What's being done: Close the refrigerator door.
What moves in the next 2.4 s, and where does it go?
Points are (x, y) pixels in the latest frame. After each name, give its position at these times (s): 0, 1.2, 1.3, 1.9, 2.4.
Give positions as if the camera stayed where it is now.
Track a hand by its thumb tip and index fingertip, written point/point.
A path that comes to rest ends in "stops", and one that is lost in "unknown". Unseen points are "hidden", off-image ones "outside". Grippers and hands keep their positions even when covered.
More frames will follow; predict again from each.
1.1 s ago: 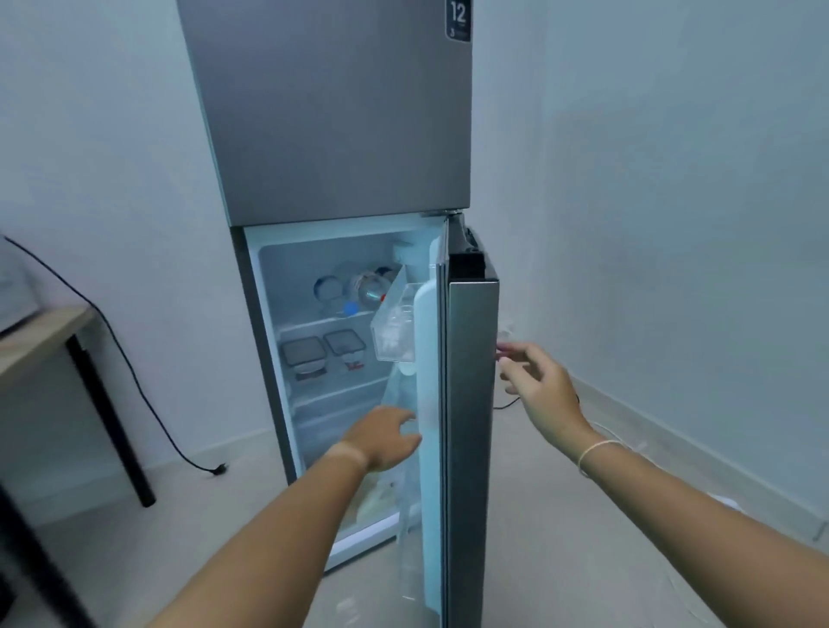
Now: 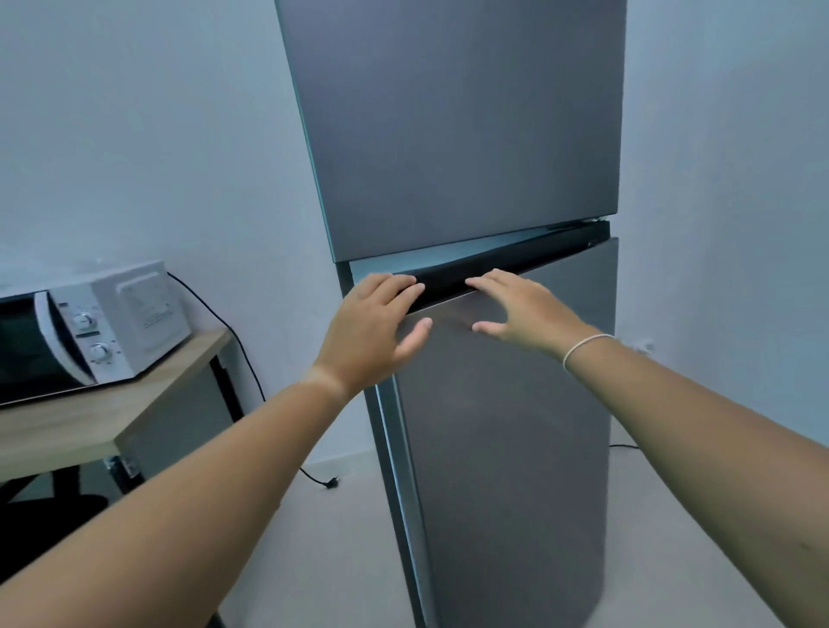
gray lower refrigerator door: (508, 447) (495, 409) (499, 406) (508, 389) (513, 393)
left hand: (424, 319)/(414, 293) (388, 312)/(375, 289) (388, 311)/(375, 289) (381, 307)/(366, 281) (383, 307)/(368, 274)
right hand: (470, 322)/(466, 277) (455, 310)/(463, 274) (455, 308)/(462, 273) (445, 299)/(452, 266) (449, 300)/(452, 265)

